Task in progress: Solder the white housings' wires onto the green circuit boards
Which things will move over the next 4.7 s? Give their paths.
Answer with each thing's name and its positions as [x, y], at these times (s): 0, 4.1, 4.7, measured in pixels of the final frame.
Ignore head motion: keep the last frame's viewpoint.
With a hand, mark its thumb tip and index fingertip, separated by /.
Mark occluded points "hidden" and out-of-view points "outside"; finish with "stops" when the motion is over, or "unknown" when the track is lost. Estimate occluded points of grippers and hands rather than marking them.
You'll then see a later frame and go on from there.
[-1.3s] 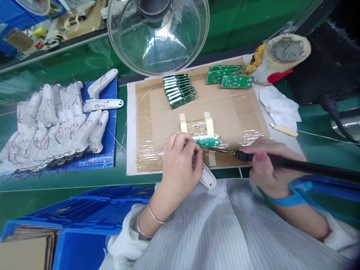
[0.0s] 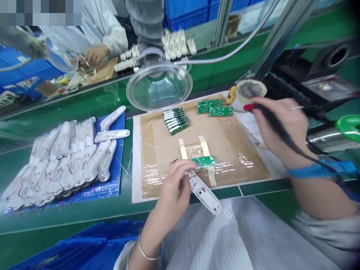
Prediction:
black soldering iron: [273, 122] hidden [225, 152]
white plastic housing with wires: [201, 191] hidden [175, 178]

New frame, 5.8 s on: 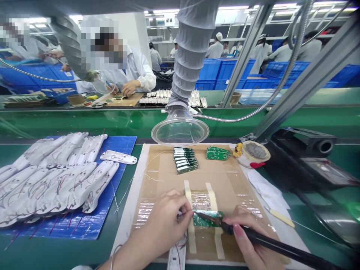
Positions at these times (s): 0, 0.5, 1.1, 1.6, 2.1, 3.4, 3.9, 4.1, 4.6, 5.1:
black soldering iron: [256, 237] [259, 229] [259, 234] [258, 240] [260, 248] [230, 232] [232, 235] [231, 234] [255, 216] [255, 223]
white plastic housing with wires: [177, 251] [176, 251] [178, 253] [178, 253] [179, 252] [185, 257] [190, 264] [179, 239] [156, 212] [154, 212]
left hand: [186, 213]/[189, 217] [188, 210]/[190, 217] [187, 211]/[189, 216] [188, 211]/[189, 216] [188, 212]/[189, 217] [189, 250]/[206, 245] [189, 246]/[202, 240] [194, 254]/[199, 266] [185, 214]/[189, 215] [186, 213]/[187, 218]
right hand: [233, 225]/[226, 223] [234, 218]/[230, 218] [235, 221]/[230, 221] [236, 225]/[230, 225] [241, 229]/[234, 228] [210, 223]/[203, 206] [211, 224]/[203, 205] [211, 222]/[202, 205] [236, 207]/[236, 191] [235, 217]/[227, 216]

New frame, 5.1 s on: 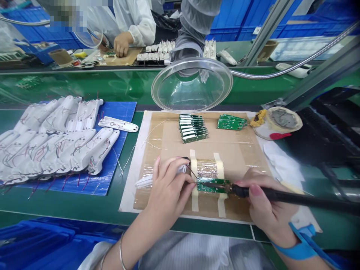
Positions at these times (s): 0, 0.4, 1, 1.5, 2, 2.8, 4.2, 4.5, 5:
black soldering iron: [273, 195] [268, 197] [277, 198] [273, 200] [272, 202] [272, 203] [270, 196] [267, 195] [273, 185]
right hand: [246, 187]/[238, 186] [238, 188]/[231, 186] [252, 188]/[243, 187] [243, 191]/[237, 190] [240, 192]/[233, 191] [239, 192]/[232, 192] [239, 186]/[233, 185] [237, 186]/[231, 185] [249, 180]/[244, 169]

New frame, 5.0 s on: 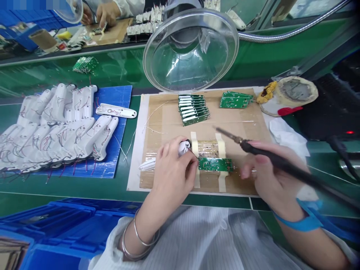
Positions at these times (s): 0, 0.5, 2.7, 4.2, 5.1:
black soldering iron: [276, 160] [245, 184] [293, 206] [297, 208] [325, 138]
white plastic housing with wires: [159, 160] [177, 174] [211, 202] stops
left hand: [193, 161]/[196, 162] [182, 193]/[185, 169] [209, 173]/[210, 175] [210, 174]/[210, 177] [209, 176]/[209, 174]
right hand: [250, 156]/[246, 146] [216, 189]/[219, 160] [261, 191]/[254, 187] [263, 191]/[254, 187] [299, 133]/[314, 112]

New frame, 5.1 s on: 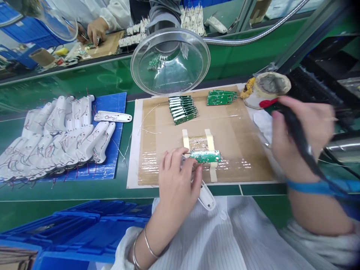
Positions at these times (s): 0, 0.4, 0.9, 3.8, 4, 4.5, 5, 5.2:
black soldering iron: [292, 124] [282, 177] [270, 180] [353, 133] outside [291, 129] [279, 125] [277, 134]
white plastic housing with wires: [202, 192] [203, 192] [202, 193] [206, 154] [206, 154] [206, 154] [206, 154] [203, 165]
stack of green circuit boards with white displays: hidden hidden hidden [278, 69] [283, 140] [245, 131] [229, 112] [229, 112]
left hand: [199, 168]/[199, 166] [199, 167]/[200, 170] [198, 168]/[200, 170] [343, 37]/outside [323, 157]/outside [244, 139]/[271, 103] [202, 121]/[209, 106] [185, 141]/[190, 132]
right hand: [272, 122]/[281, 102] [258, 166]/[249, 164] [244, 171]/[238, 169] [279, 147]/[339, 107] [275, 159]/outside [253, 143]/[266, 100] [247, 127]/[258, 97] [242, 138]/[255, 108]

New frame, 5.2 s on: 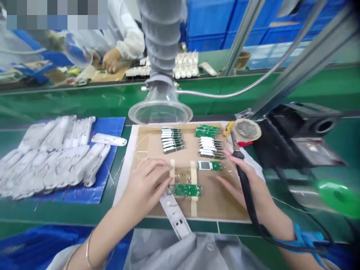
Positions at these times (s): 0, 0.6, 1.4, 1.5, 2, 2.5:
black soldering iron: [244, 180] [247, 206] [279, 193] [259, 200] [237, 223] [234, 226]
white plastic housing with wires: [174, 212] [176, 234] [179, 232] stops
left hand: [168, 177]/[173, 171] [182, 202]/[181, 201] stops
right hand: [219, 176]/[227, 155] [217, 200]/[232, 179] [257, 178]/[256, 163] [246, 189]/[248, 175] [221, 210]/[214, 208] [217, 214]/[212, 211]

